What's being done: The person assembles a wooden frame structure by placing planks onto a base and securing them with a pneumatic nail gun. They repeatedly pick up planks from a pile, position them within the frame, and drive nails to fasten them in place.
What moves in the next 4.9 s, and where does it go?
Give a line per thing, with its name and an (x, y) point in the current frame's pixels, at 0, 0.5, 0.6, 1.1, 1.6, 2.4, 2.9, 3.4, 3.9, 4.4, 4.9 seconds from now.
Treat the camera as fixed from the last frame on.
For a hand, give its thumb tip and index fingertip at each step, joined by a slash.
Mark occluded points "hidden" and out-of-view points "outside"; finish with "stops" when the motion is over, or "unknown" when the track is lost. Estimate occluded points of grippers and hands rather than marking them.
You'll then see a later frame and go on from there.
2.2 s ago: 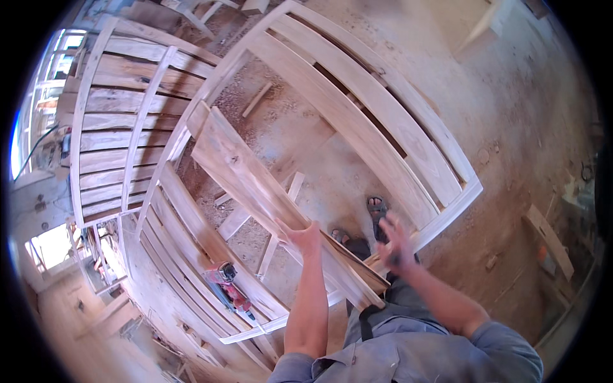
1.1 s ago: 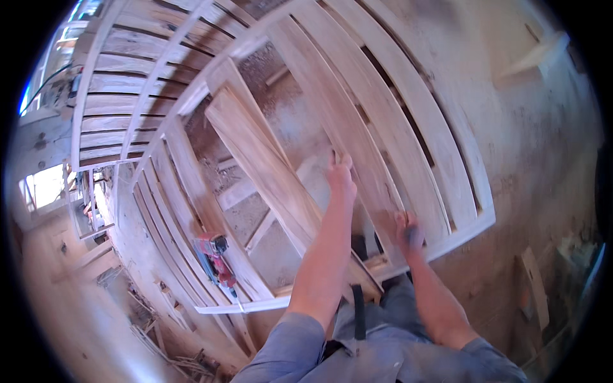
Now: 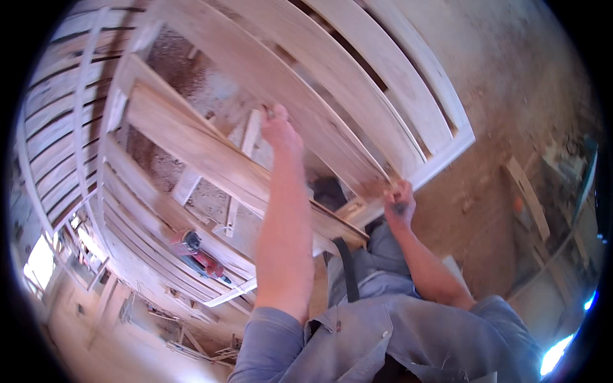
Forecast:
pinkish-brown wooden plank: (287, 96) (286, 74) stops
tan wooden plank with a small knot: (225, 165) (221, 154) (219, 157) (220, 161) (254, 113) (243, 108) (242, 112) (241, 109) (245, 104) (243, 104) (260, 111)
pale wide wooden plank: (148, 81) (148, 81) (148, 81) (206, 168) (224, 140) (215, 148) (216, 146) (218, 153) stops
left hand: (281, 105)/(268, 99) (268, 162)/(227, 174) (268, 161)/(226, 174) (234, 214)/(234, 174) (242, 177)/(248, 183) (236, 185)/(252, 191) (238, 184)/(250, 190) (271, 176)/(248, 173) (292, 161)/(289, 164) (290, 163)/(288, 164) (287, 165)/(284, 164)
right hand: (390, 194)/(397, 184) (350, 235)/(350, 218) (349, 234)/(349, 217) (331, 227)/(326, 225) (338, 172)/(349, 179) (318, 174)/(321, 155) (323, 218)/(310, 197) (340, 204)/(341, 177) (352, 221)/(350, 193) stops

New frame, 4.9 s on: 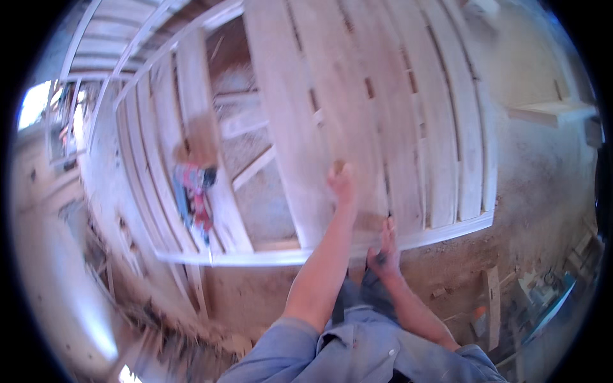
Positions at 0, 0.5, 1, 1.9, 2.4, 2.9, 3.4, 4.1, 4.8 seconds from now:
left hand: (347, 167)/(341, 165) (305, 241)/(296, 227) (244, 297)/(239, 290) (229, 280)/(225, 267) (218, 220)/(209, 203) (206, 227)/(198, 206) (220, 261)/(229, 247) (258, 293)/(271, 282) (311, 370)/(320, 363)
right hand: (373, 248)/(387, 223) (381, 251)/(386, 230) (305, 273)/(304, 259) (356, 316)/(359, 313) (299, 339)/(300, 338) (267, 341)/(274, 336) (237, 336)/(237, 334) (237, 325)/(239, 323) outside

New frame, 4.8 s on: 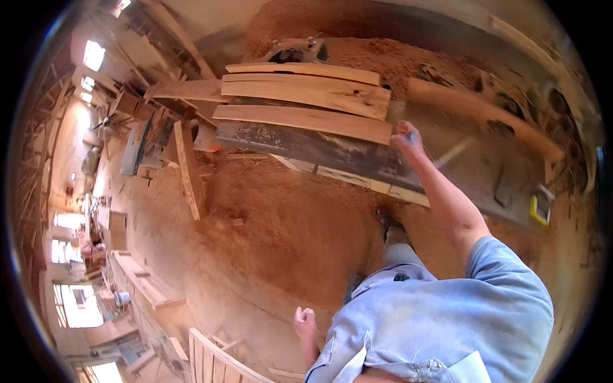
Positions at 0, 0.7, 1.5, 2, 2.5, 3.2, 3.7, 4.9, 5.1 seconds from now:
cracked knotty wooden plank: (308, 92) (294, 122) (264, 199) (165, 287) (201, 351) outside outside outside outside
left hand: (312, 310)/(302, 306) (328, 174)/(332, 170) (303, 256)/(304, 250) (273, 333)/(250, 338) (258, 357)/(255, 373) outside (303, 379)/(317, 382) outside outside
right hand: (396, 134)/(399, 123) (370, 158)/(368, 155) (288, 198)/(287, 206) (211, 317)/(216, 329) (214, 355)/(223, 363) outside outside (270, 380)/(271, 377) (266, 382)/(266, 380)

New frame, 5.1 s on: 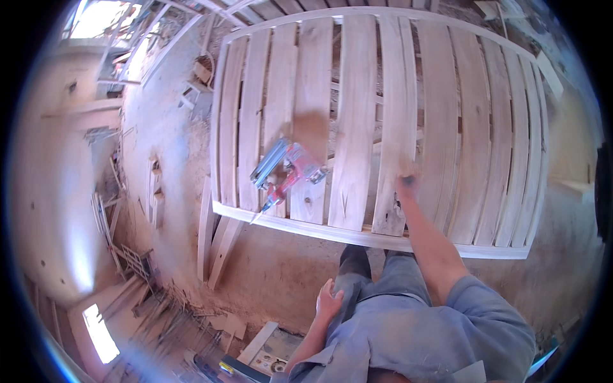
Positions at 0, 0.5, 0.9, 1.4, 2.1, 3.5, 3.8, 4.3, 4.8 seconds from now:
red pneumatic nail gun: (290, 170) (290, 170) (290, 170) (290, 170) (306, 178) (380, 213) (384, 217) (377, 218) (377, 218)
cracked knotty wooden plank: (398, 123) (409, 131) stops
left hand: (342, 292)/(329, 280) (315, 284)/(306, 272) (320, 325)/(315, 321) (316, 309)/(318, 305) (240, 228)/(240, 222) (308, 149)/(297, 130) (316, 161)/(307, 141) stops
right hand: (403, 171)/(406, 168) (434, 210)/(436, 212) (384, 240)/(390, 239) (344, 235)/(344, 234) (310, 190)/(314, 189) (366, 222)/(370, 221) (371, 222)/(373, 222) (423, 224)/(423, 223) (418, 198)/(421, 194)

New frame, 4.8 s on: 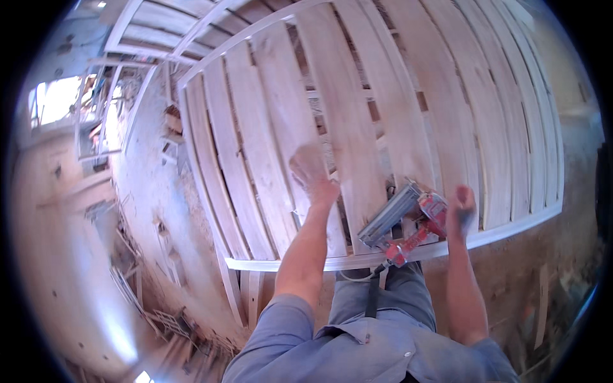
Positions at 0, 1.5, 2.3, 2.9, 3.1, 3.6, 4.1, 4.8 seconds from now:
red pneumatic nail gun: (410, 222) (356, 147) (386, 247) (405, 252) (428, 249) (436, 246) (435, 208) (426, 153)
thin wooden strip: (273, 144) (273, 144) (261, 153) (220, 146) (165, 202) (313, 127) (313, 115) (312, 110)
left hand: (332, 180)/(312, 156) (303, 161)/(266, 149) (299, 165)/(274, 154) (282, 190)/(275, 193) (238, 203)/(233, 208) (340, 162)/(328, 158) (338, 145)/(320, 128) (332, 138)/(322, 115)
right hand: (457, 193)/(457, 187) (335, 170)/(341, 169) (371, 263)/(378, 250) (388, 269)/(397, 251) (412, 269)/(418, 256) (419, 267)/(425, 256) (425, 227)/(427, 227) (417, 160)/(411, 154)

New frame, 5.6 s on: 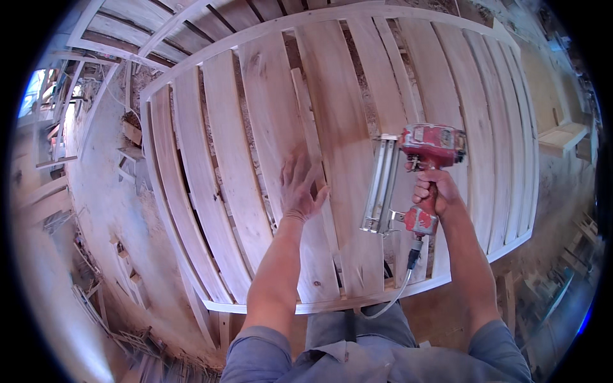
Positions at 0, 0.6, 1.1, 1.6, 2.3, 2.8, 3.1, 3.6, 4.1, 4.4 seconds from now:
red pneumatic nail gun: (423, 168) (419, 166) (418, 175) (434, 268) (405, 319) (402, 319) (403, 324) (401, 323) (399, 324) (369, 326)
thin wooden strip: (314, 153) (316, 157) (326, 197) (332, 219) stops
left hand: (326, 187)/(320, 161) (328, 187)/(320, 160) (326, 177)/(316, 156) (319, 174)/(305, 154) (388, 243)/(385, 236) (381, 232)/(375, 226) (388, 225)/(377, 220) (394, 225)/(382, 219) stops
right hand: (422, 174)/(411, 166) (417, 175)/(407, 167) (416, 171)/(405, 168) (425, 291)/(425, 284) (393, 335)/(396, 326) (390, 335)/(395, 323) (385, 341)/(390, 330) (384, 340)/(390, 329) (382, 342)/(391, 329) (360, 345)/(366, 333)

